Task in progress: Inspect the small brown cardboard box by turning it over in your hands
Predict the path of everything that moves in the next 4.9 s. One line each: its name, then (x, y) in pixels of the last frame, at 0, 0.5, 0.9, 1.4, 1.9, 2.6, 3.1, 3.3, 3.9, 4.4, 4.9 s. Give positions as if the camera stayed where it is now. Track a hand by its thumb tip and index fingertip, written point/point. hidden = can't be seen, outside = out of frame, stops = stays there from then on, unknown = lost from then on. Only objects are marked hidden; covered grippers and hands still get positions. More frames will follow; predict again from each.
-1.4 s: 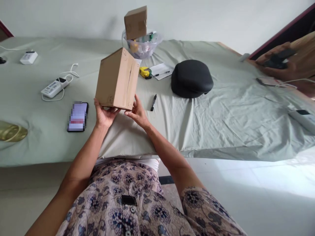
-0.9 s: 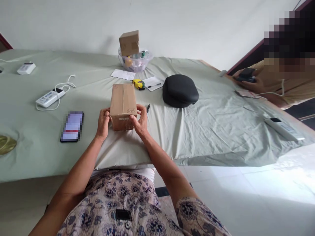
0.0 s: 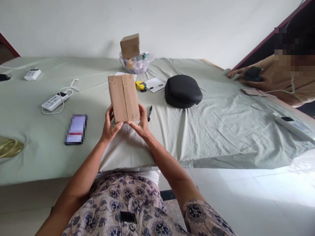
small brown cardboard box with pen marks: (124, 99) (127, 102) (129, 104) (129, 104) (130, 103) (120, 98) (123, 99) (127, 103) (131, 106) (112, 99) (108, 96)
left hand: (121, 122)/(113, 106) (120, 123)/(111, 107) (117, 120)/(106, 104) (119, 117)/(114, 101) (118, 115)/(114, 103) unknown
right hand: (127, 124)/(137, 104) (135, 115)/(139, 104) (143, 116)/(151, 98) (147, 115)/(144, 102) (140, 114)/(140, 100) (125, 125)/(130, 107) (139, 114)/(149, 97) (143, 118)/(158, 95) (155, 107)/(147, 103) (141, 110)/(136, 107) (120, 130)/(136, 101)

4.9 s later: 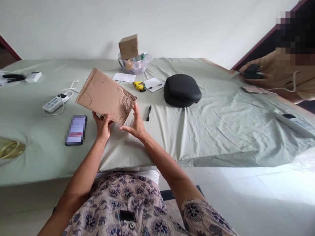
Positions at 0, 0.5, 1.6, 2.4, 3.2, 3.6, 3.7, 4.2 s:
small brown cardboard box with pen marks: (106, 97) (109, 98) (114, 100) (117, 103) (115, 103) (120, 103) (121, 104) (130, 112)
left hand: (110, 114)/(97, 105) (109, 114)/(100, 105) (110, 115)/(114, 109) (104, 111)/(116, 109) (99, 109)/(114, 107) (103, 111)/(116, 110) (104, 111)/(116, 110) (109, 115)/(119, 118)
right hand: (119, 130)/(134, 101) (125, 121)/(140, 99) (138, 111)/(136, 108) (136, 112)/(136, 103) (122, 128)/(127, 105) (135, 118)/(134, 101) (140, 115)/(136, 101) (153, 106)/(150, 95)

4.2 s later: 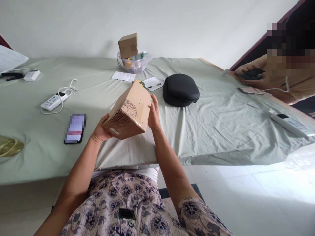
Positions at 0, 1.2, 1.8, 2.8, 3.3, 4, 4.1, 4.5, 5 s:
small brown cardboard box with pen marks: (129, 111) (119, 105) (123, 100) (120, 101) (121, 102) (118, 105) stops
left hand: (108, 114)/(119, 117) (95, 108)/(106, 108) (101, 108)/(104, 105) (116, 115)/(99, 107) (115, 115)/(99, 111) (103, 113)/(99, 109) (103, 115)/(100, 110) (104, 120)/(103, 119) (104, 121)/(103, 120)
right hand: (152, 104)/(150, 94) (142, 107)/(140, 103) (142, 105)/(141, 104) (125, 115)/(139, 100) (129, 112)/(139, 100) (139, 108)/(141, 104) (139, 108)/(140, 104) (137, 114)/(136, 110) (135, 119)/(135, 114)

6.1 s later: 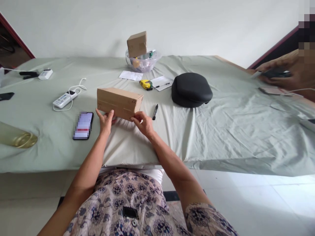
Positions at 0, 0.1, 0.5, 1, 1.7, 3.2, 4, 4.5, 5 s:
small brown cardboard box with pen marks: (120, 104) (119, 104) (116, 105) (118, 105) (123, 105) (120, 99) (135, 112) (134, 114) (126, 114)
left hand: (113, 109)/(96, 108) (114, 109)/(97, 109) (113, 107)/(98, 107) (117, 108)/(101, 107) (116, 111)/(111, 104) (117, 113)/(108, 99) (125, 129)/(116, 105) (124, 133)/(113, 110) (120, 130)/(109, 109)
right hand: (130, 118)/(134, 118) (127, 121)/(130, 120) (124, 123)/(129, 114) (122, 123)/(123, 116) (145, 107)/(145, 105) (136, 113)/(134, 108) (168, 102)/(162, 89) (156, 100)/(151, 93) (154, 95)/(149, 89)

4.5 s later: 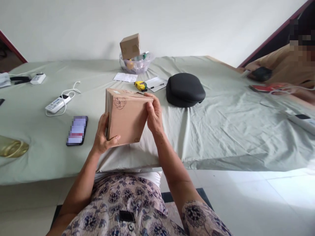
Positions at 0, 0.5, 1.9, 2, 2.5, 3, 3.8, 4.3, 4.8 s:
small brown cardboard box with pen marks: (128, 117) (120, 117) (116, 117) (116, 117) (116, 117) (114, 111) (121, 109) stops
black marker pen: (147, 116) (147, 116) (156, 108) (151, 107) (150, 109) (151, 110) (150, 112) stops
left hand: (119, 137)/(107, 114) (114, 134)/(102, 113) (111, 134)/(102, 114) (111, 134)/(102, 114) (111, 134)/(102, 114) (109, 126)/(104, 112) (114, 124)/(106, 106) (76, 127)/(70, 135) (75, 128)/(74, 131)
right hand: (148, 102)/(144, 95) (147, 97)/(142, 91) (159, 112)/(154, 103) (153, 111)/(149, 105) (155, 108)/(149, 103) (147, 114)/(147, 111) (134, 121)/(138, 99) (134, 121)/(135, 100) (134, 121)/(135, 100)

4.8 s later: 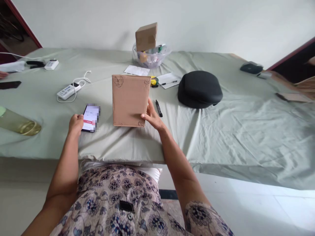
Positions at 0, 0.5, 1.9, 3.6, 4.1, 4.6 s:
small brown cardboard box with pen marks: (130, 101) (130, 98) (124, 95) (128, 95) (128, 99) (129, 100)
smartphone with lit screen: (91, 118) (86, 114) (136, 101) (88, 119) stops
left hand: (83, 115)/(82, 118) (79, 115)/(77, 116) (124, 104)/(125, 104) (93, 107)/(89, 103) (123, 104)/(116, 90) (122, 110)/(117, 95)
right hand: (141, 115)/(145, 94) (143, 108)/(140, 95) (140, 131)/(139, 122) (139, 115)/(140, 105) (137, 119)/(149, 98) (148, 94)/(148, 80)

